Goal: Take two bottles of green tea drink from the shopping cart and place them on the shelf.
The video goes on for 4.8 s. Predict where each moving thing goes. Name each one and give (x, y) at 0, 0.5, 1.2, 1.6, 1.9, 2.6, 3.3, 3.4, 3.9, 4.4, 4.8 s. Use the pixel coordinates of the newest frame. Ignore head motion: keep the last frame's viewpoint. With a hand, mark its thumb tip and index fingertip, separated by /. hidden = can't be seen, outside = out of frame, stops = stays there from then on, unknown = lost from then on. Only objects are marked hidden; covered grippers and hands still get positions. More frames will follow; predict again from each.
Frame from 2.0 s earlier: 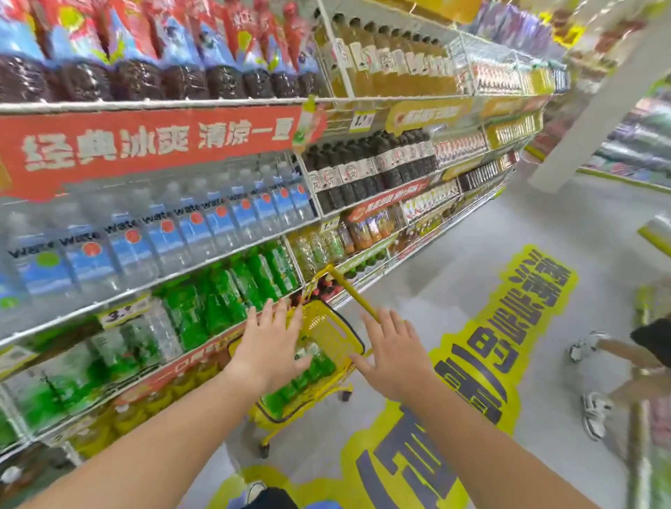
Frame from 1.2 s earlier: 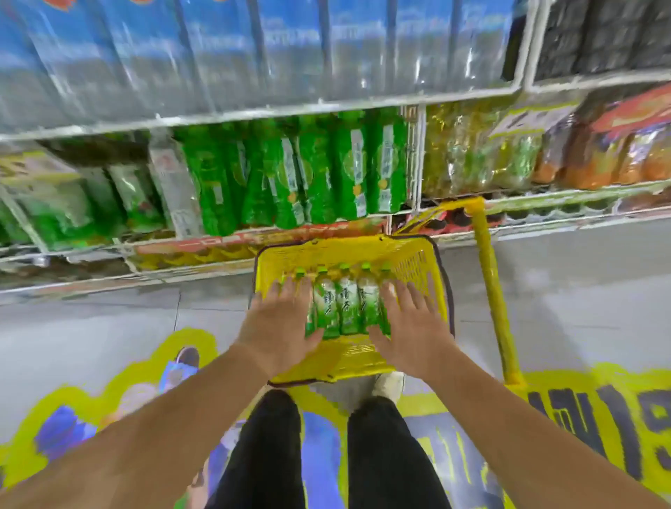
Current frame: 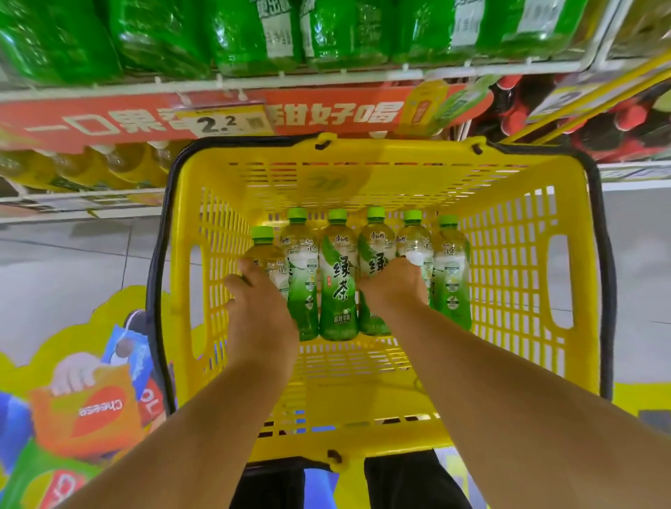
green tea bottle: (266, 275) (304, 323) hidden hidden hidden hidden hidden hidden hidden hidden hidden
green tea bottle: (376, 270) (381, 283) hidden hidden hidden hidden hidden hidden hidden hidden hidden
left hand: (277, 318)/(240, 258) (321, 323)/(290, 276) (324, 336)/(300, 298) unknown
right hand: (363, 275)/(377, 284) (361, 286)/(381, 286) (406, 297)/(423, 265) unknown

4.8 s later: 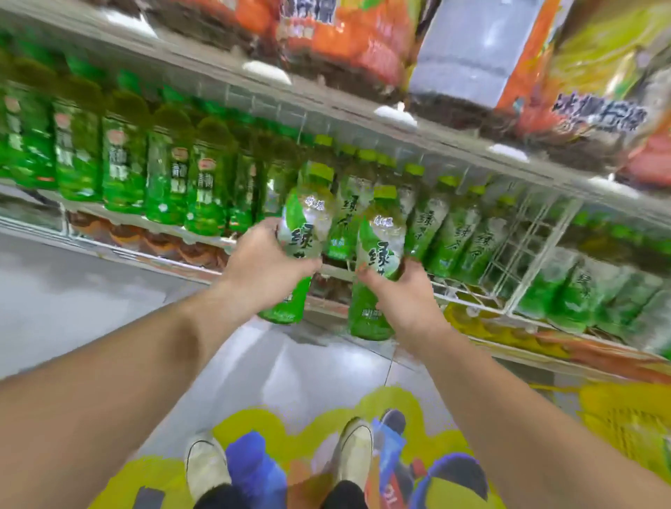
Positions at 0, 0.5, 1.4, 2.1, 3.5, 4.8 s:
green tea bottle: (300, 241) (395, 211) (392, 216) (391, 215) (665, 363) hidden
green tea bottle: (377, 262) (438, 230) (422, 225) (422, 224) outside hidden
left hand: (319, 264)/(307, 251) (414, 225)/(385, 215) (372, 241)/(374, 222) (371, 243)/(370, 234) outside outside
right hand: (360, 263)/(380, 264) (428, 221)/(451, 224) (405, 241)/(426, 229) (409, 243)/(434, 224) outside unknown

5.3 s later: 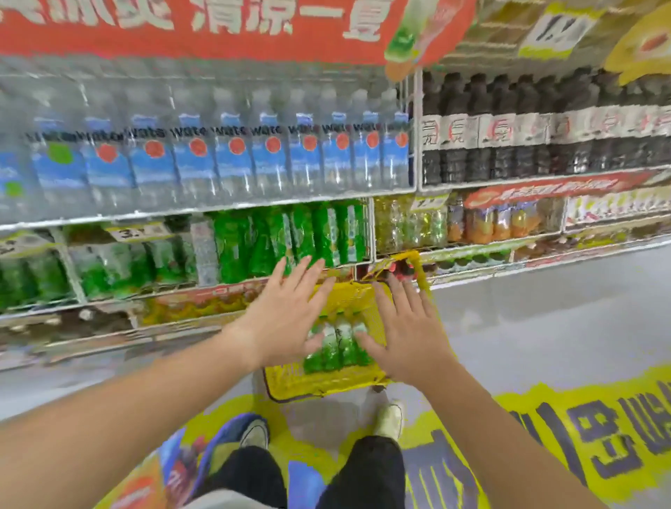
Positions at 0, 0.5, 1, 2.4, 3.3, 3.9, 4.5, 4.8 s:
green tea bottle: (313, 348) (313, 348) (313, 348) (309, 332) (225, 440) hidden hidden hidden
green tea bottle: (330, 344) (330, 344) (330, 344) (354, 313) (313, 275) hidden hidden hidden
left hand: (323, 332)/(324, 277) (344, 356)/(328, 316) (322, 358)/(309, 331) (325, 341)/(308, 331) (300, 443)/(228, 428) unknown
right hand: (357, 330)/(379, 291) (365, 336)/(360, 302) (344, 349)/(344, 325) (346, 321)/(355, 305) (300, 304)/(310, 249) unknown

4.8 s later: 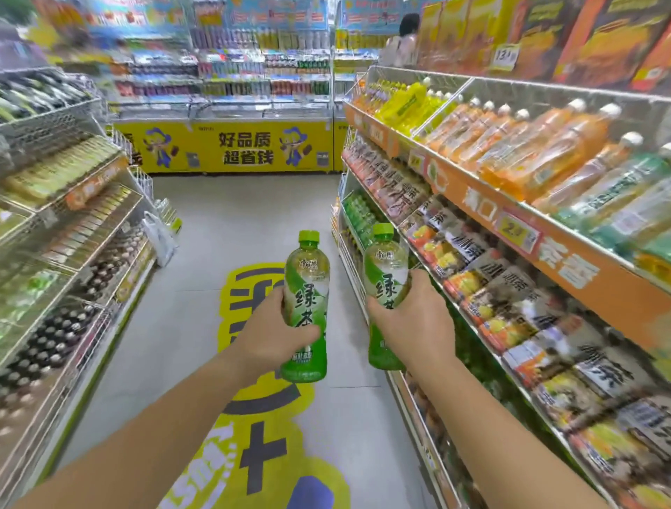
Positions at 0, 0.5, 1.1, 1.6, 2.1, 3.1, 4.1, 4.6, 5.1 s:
green tea bottle: (305, 306) (356, 234) (408, 330) (493, 429) (558, 497) (564, 503) (551, 502) stops
green tea bottle: (386, 296) (408, 247) (430, 365) (514, 486) outside outside outside stops
left hand: (320, 333)/(309, 306) (358, 255)/(358, 241) (394, 346)/(410, 338) (485, 451)/(493, 441) outside/(553, 502) outside/(544, 507) (473, 500)/(505, 484) (431, 479)/(481, 476) outside
right hand: (368, 298)/(397, 286) (395, 241)/(420, 239) (421, 358)/(440, 368) (506, 477)/(525, 497) outside outside outside outside outside

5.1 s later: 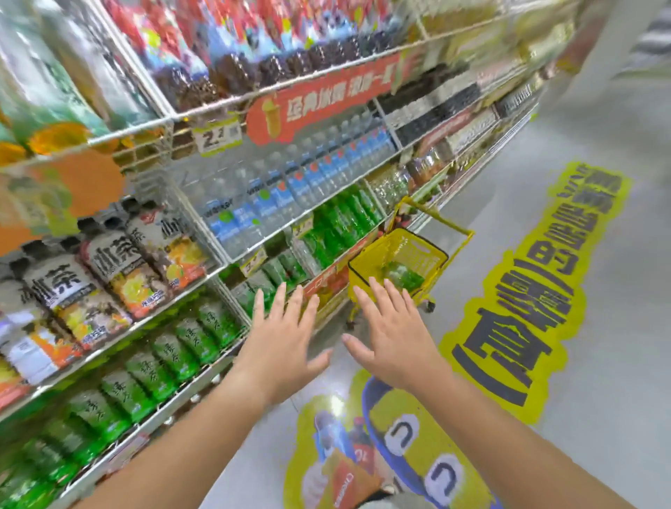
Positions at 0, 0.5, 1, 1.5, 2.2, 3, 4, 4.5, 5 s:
green tea bottle: (398, 278) (398, 278) (398, 278) (398, 278) (398, 278) (392, 282) (390, 265) (401, 206) (423, 154)
green tea bottle: (409, 277) (409, 277) (409, 277) (409, 277) (409, 277) (404, 275) (408, 250) (423, 195) (444, 138)
left hand: (330, 353)/(309, 305) (450, 257)/(432, 218) (459, 215)/(439, 195) (442, 214)/(418, 203) (414, 272)/(396, 264) (404, 280)/(384, 283) (401, 267)/(391, 269) (415, 212)/(407, 209) (440, 158)/(427, 159)
right hand: (343, 334)/(359, 290) (464, 246)/(469, 220) (478, 209)/(479, 195) (447, 210)/(435, 204) (414, 267)/(405, 258) (406, 278)/(404, 270) (409, 252)/(402, 251) (426, 197)/(418, 195) (446, 144)/(439, 137)

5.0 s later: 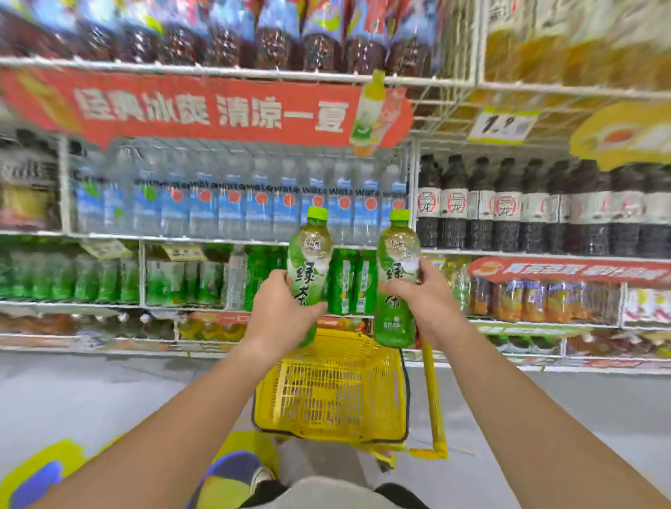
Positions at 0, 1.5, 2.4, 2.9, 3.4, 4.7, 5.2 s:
green tea bottle: (307, 275) outside outside outside outside (18, 268) (16, 268)
green tea bottle: (396, 278) outside outside outside outside (23, 267) (26, 267)
left hand: (328, 303)/(300, 288) outside outside outside outside (16, 279)/(14, 277) (13, 279)/(15, 269)
right hand: (378, 291)/(390, 270) outside outside outside outside/(22, 279) (18, 270)/(37, 268) (24, 272)/(38, 266)

